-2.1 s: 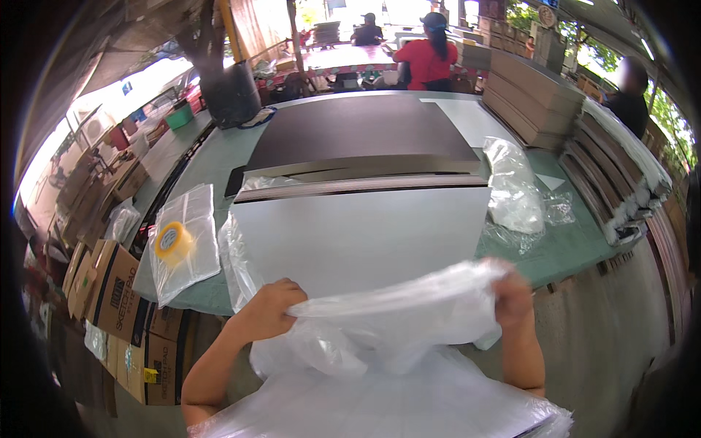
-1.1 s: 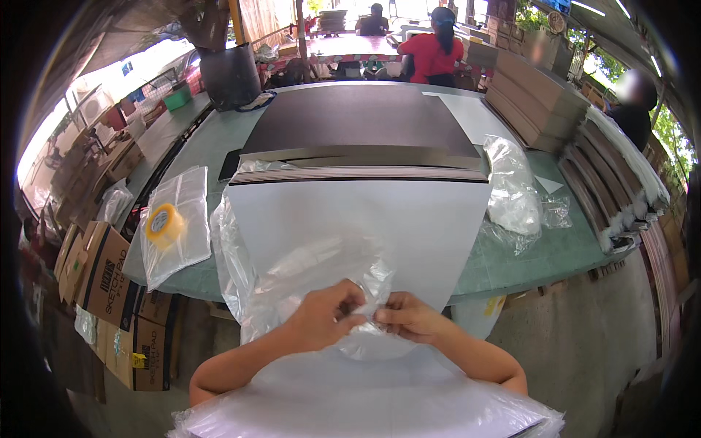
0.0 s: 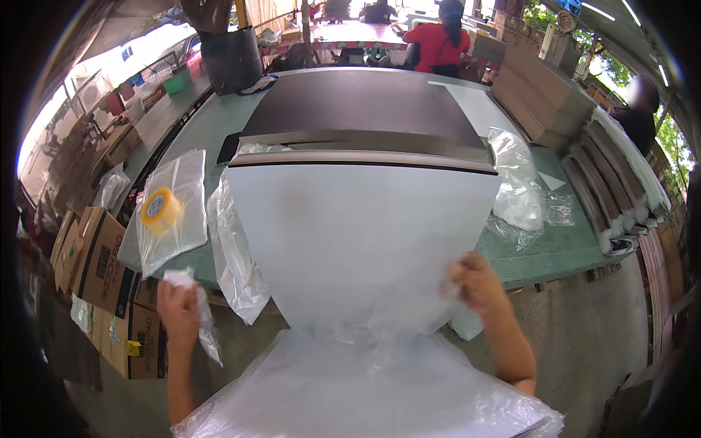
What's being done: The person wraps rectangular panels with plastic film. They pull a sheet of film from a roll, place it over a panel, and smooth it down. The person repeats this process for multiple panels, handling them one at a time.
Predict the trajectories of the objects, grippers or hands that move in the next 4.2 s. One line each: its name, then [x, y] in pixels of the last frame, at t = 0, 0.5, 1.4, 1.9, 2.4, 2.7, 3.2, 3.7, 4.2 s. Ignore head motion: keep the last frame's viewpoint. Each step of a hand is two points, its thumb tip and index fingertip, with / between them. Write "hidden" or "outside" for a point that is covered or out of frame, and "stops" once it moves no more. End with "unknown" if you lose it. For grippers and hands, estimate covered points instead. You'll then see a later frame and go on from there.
clear plastic bag: [350, 320] [348, 306] [339, 345] [386, 298] [370, 278] [342, 297] [345, 193] [364, 269] [447, 382]
black and white panel: [359, 241] [359, 241] [359, 241] [359, 241] [359, 241] [359, 241] [355, 249] [363, 288] [404, 354]
left hand: [188, 293]/[185, 299] [312, 292]/[307, 290] [304, 295]/[307, 284] [270, 322]/[269, 310] [269, 332]/[270, 321] [257, 337]/[254, 330] [209, 211]/[219, 169] [202, 253]/[208, 226] [252, 354]/[260, 349]
right hand: [455, 270]/[452, 273] [434, 257]/[430, 280] [372, 387]/[353, 377] [462, 317]/[462, 304] [484, 265]/[479, 249] [483, 287]/[483, 277] [518, 218]/[503, 176] [489, 274]/[474, 262] [488, 384]/[477, 379]

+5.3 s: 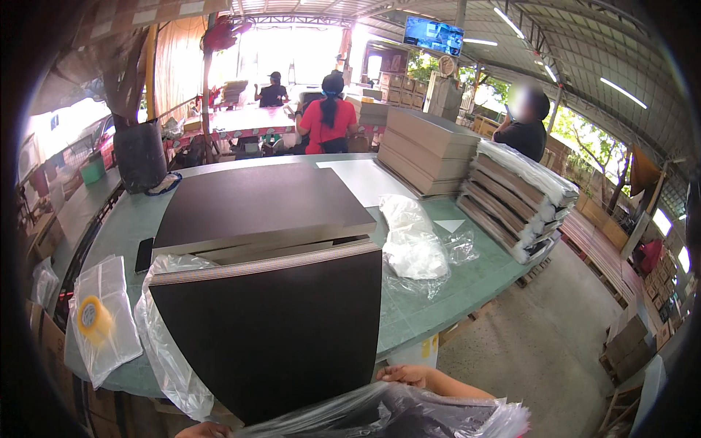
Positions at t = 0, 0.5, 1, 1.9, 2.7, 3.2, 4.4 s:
clear plastic bag: [367, 414] [401, 415] [429, 426] stops
clear plastic bag: hidden hidden [203, 418] [280, 394] [243, 395] [259, 384] [238, 398]
left hand: [209, 430]/[219, 424] [239, 423]/[242, 419] [272, 428]/[270, 419] [231, 359]/[227, 356] [308, 396]/[289, 373] [226, 397]/[226, 396] [326, 427]/[315, 410]
right hand: [385, 379]/[379, 382] [373, 393]/[374, 393] [357, 431]/[341, 427] [327, 395]/[317, 386] [289, 382]/[292, 392] [355, 323]/[354, 334] [366, 415]/[359, 398]

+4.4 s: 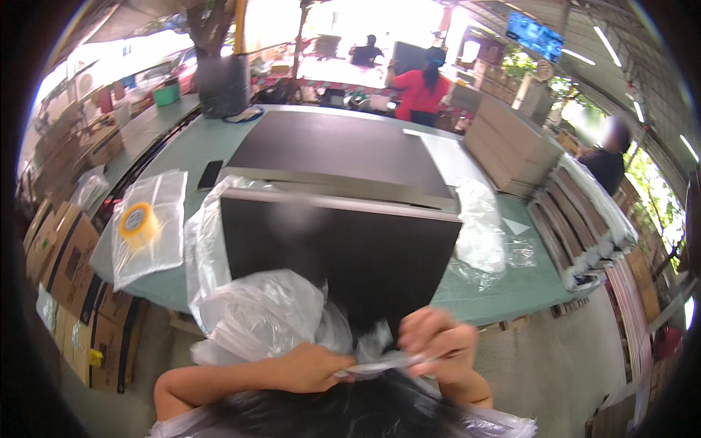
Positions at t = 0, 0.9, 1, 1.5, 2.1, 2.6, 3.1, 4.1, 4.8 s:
clear plastic bag: [285, 326] [331, 358] [352, 348] [337, 296] [332, 321] [327, 347] [361, 298] [355, 299] [342, 328]
left hand: [357, 381]/[352, 361] [264, 406]/[279, 408] [271, 382]/[277, 377] [273, 336]/[273, 324] [249, 305]/[251, 298] [333, 398]/[350, 382] [302, 348]/[309, 336] [261, 320]/[256, 313] [242, 359]/[239, 352]
right hand: [409, 378]/[411, 358] [428, 356]/[424, 348] [460, 310]/[457, 298] [454, 288]/[455, 270] [448, 354]/[453, 332] [411, 405]/[430, 390] [463, 284]/[471, 268] [459, 310]/[443, 292] [473, 272]/[475, 263]

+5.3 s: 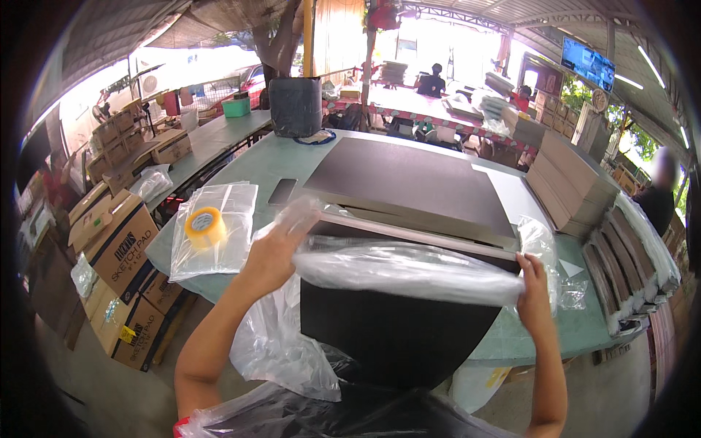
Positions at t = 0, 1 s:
clear plastic bag: [394, 270] [372, 373]
black and white panel: [394, 312] [367, 384]
left hand: [292, 248]/[309, 217] [297, 383]/[302, 380]
right hand: [530, 288]/[525, 254] [440, 395]/[437, 393]

